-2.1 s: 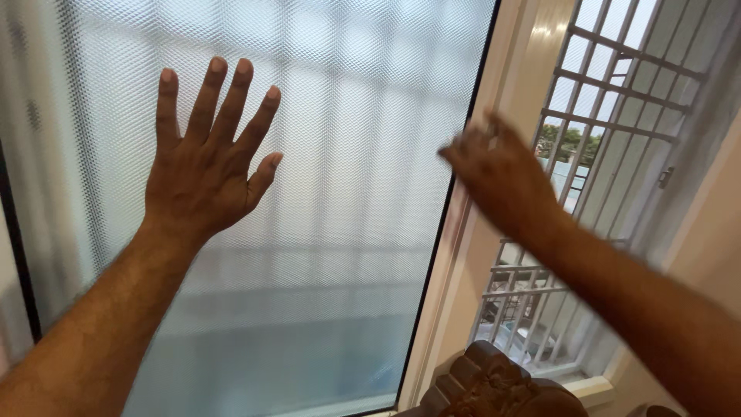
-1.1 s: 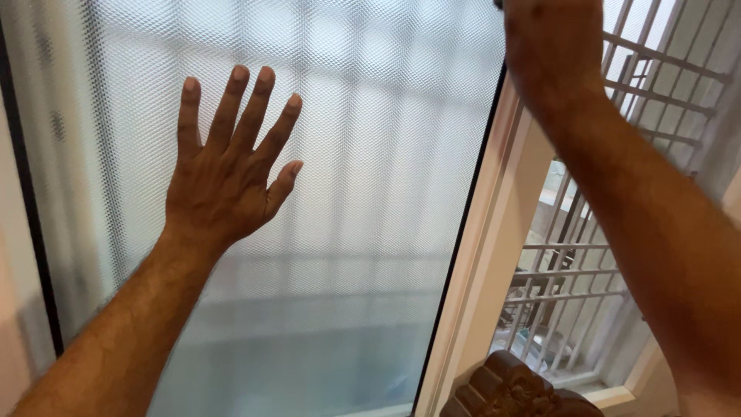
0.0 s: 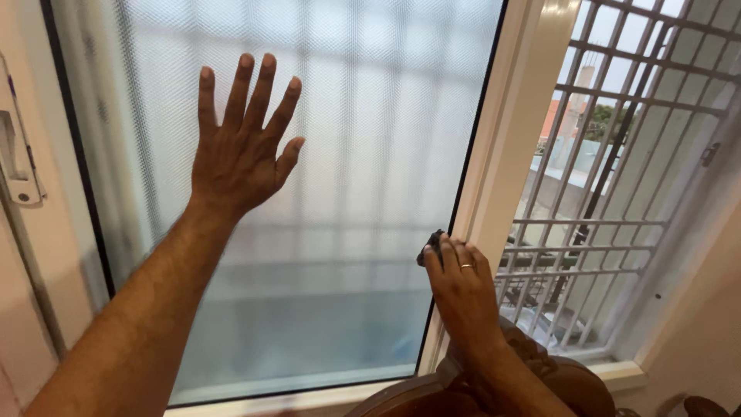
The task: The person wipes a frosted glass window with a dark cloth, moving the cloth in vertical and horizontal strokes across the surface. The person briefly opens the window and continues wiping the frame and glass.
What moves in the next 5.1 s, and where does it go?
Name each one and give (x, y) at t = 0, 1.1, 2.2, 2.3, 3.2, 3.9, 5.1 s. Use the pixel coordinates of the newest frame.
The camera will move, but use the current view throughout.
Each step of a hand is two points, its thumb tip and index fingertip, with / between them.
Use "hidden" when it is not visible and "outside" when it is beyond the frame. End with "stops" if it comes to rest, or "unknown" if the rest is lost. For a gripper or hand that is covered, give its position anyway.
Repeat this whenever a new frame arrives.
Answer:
dark cloth: (431, 248) (367, 306) (355, 242) (296, 228) (304, 271) (188, 340) (313, 277)
left hand: (306, 136)/(299, 80) (356, 318)/(363, 288) (349, 254)/(351, 226) (292, 240)/(282, 211) (298, 286)/(298, 254) (198, 359)/(189, 323) (314, 294)/(320, 263)
right hand: (440, 269)/(434, 245) (389, 320)/(402, 290) (407, 317)/(409, 279) (399, 316)/(402, 279) (389, 321)/(391, 282) (394, 322)/(391, 288) (395, 319)/(396, 285)

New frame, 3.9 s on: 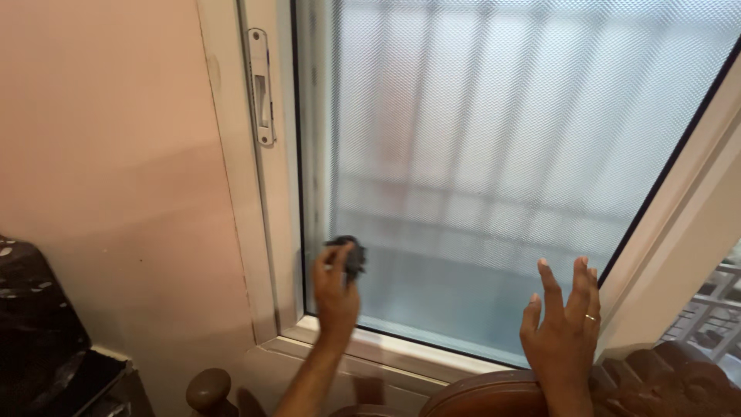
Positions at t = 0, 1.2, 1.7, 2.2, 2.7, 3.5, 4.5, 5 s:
dark cloth: (348, 257) (462, 231) (372, 191) (358, 183) (605, 201) (309, 126) (520, 165) (309, 116)
left hand: (353, 274)/(351, 243) (459, 247)/(473, 219) (367, 216)/(371, 179) (380, 207)/(372, 181) (590, 244)/(624, 219) (325, 152)/(319, 117) (502, 204)/(533, 176) (329, 143)/(320, 105)

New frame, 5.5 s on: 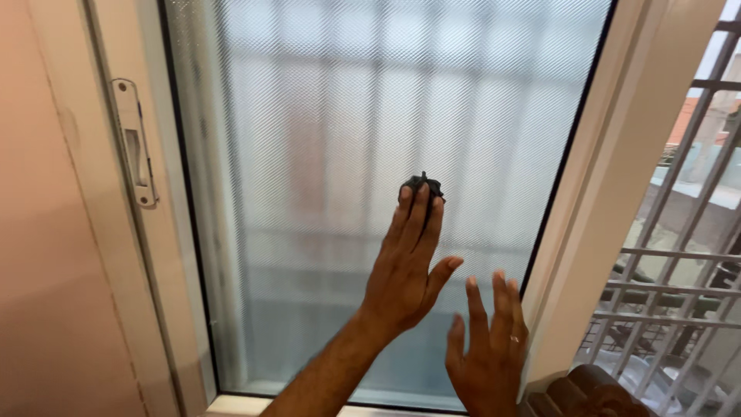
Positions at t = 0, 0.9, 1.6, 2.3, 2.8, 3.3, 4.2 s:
dark cloth: (421, 193) (515, 181) (576, 102) (445, 209) (357, 209) (423, 53) (319, 161)
left hand: (455, 253)/(433, 196) (279, 183)/(258, 129) (282, 186)/(257, 132) (277, 187)/(252, 133) stops
right hand: (458, 316)/(471, 279) (516, 226)/(516, 178) (572, 129)/(574, 83) (461, 244)/(423, 218) (381, 239)/(347, 225) (420, 106)/(392, 81) (356, 150)/(323, 134)

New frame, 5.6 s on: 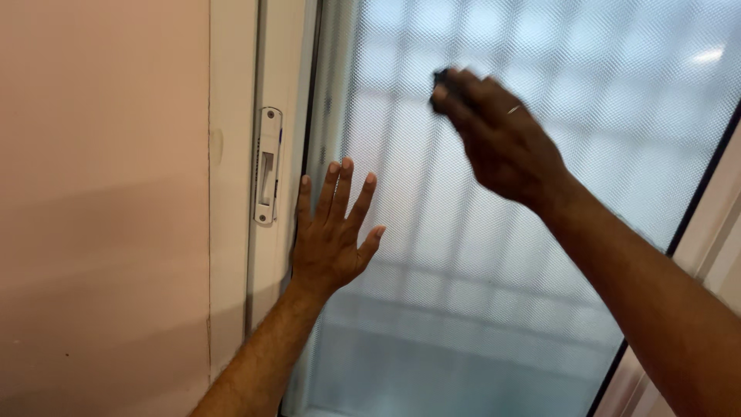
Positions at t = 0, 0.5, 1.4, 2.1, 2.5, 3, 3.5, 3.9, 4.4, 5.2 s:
dark cloth: (443, 90) (423, 160) (393, 101) (370, 143) (356, 273) (350, 173) outside (355, 81) (339, 216) (266, 237)
left hand: (383, 225)/(371, 176) (383, 225)/(368, 176) (363, 107)/(389, 85) (387, 160)/(380, 137) (388, 308)/(386, 272) (384, 209)/(362, 162) (395, 22)/outside (353, 126)/(367, 76) (329, 246)/(347, 221) (262, 259)/(280, 231)
right hand: (461, 116)/(438, 85) (440, 180)/(440, 131) (432, 202)/(435, 124) (439, 175)/(432, 138) (441, 176)/(434, 141) (439, 174)/(433, 138) (441, 170)/(437, 136) (448, 168)/(440, 137) (457, 168)/(444, 142) (452, 171)/(433, 148)

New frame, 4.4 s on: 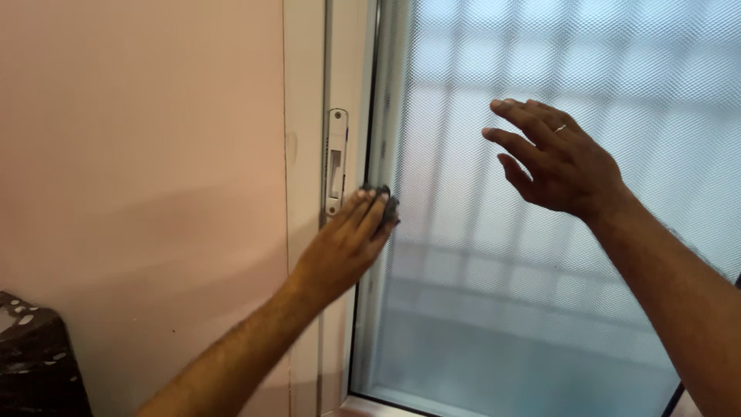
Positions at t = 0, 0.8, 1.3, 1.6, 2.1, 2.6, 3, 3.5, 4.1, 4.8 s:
dark cloth: (383, 205) (318, 224) (322, 228) (323, 226) (315, 230) (312, 229) (310, 229) (308, 245) (334, 270) (339, 254)
frosted glass sliding window panel: (553, 237) (553, 237) (553, 237) (553, 237) (536, 248) (548, 249) (565, 251) (565, 251) (559, 253) (549, 238)
left hand: (374, 233)/(391, 209) (314, 244)/(330, 218) (306, 254)/(330, 228) (306, 257)/(328, 228) (294, 256)/(323, 220) (294, 259)/(321, 221) (289, 259)/(324, 229) (295, 265)/(320, 240) (344, 245)/(346, 239) (365, 267)/(342, 219)
right hand: (501, 155)/(487, 129) (495, 158)/(476, 135) (366, 209)/(331, 184) (341, 202)/(318, 176) (349, 194)/(331, 181) (357, 189)/(340, 181) (385, 189)/(365, 184) (405, 192)/(376, 191) (412, 199)/(373, 194) (433, 208)/(382, 167)

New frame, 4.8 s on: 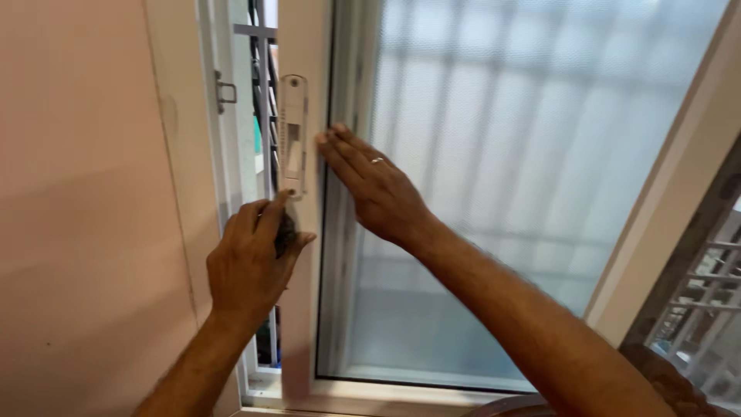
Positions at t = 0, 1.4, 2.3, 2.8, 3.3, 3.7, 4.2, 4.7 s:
dark cloth: (284, 231) (364, 175) (356, 171) (351, 168) (341, 166) (344, 168) (358, 164) (601, 265)
frosted glass sliding window panel: (480, 197) (476, 194) (461, 196) (454, 188) (446, 186) (446, 191) (446, 184) (456, 184)
left hand: (313, 240)/(284, 193) (349, 166)/(375, 133) (344, 159)/(370, 131) (342, 153)/(364, 131) (340, 151)/(355, 131) (343, 151)/(355, 131) (352, 159)/(367, 141) (580, 265)/(613, 230)
right hand: (375, 176)/(322, 136) (459, 185)/(427, 158) (522, 187)/(487, 159) (654, 190)/(667, 137) (666, 195)/(735, 145) (667, 195)/(739, 147) (652, 199)/(740, 157) (647, 206)/outside

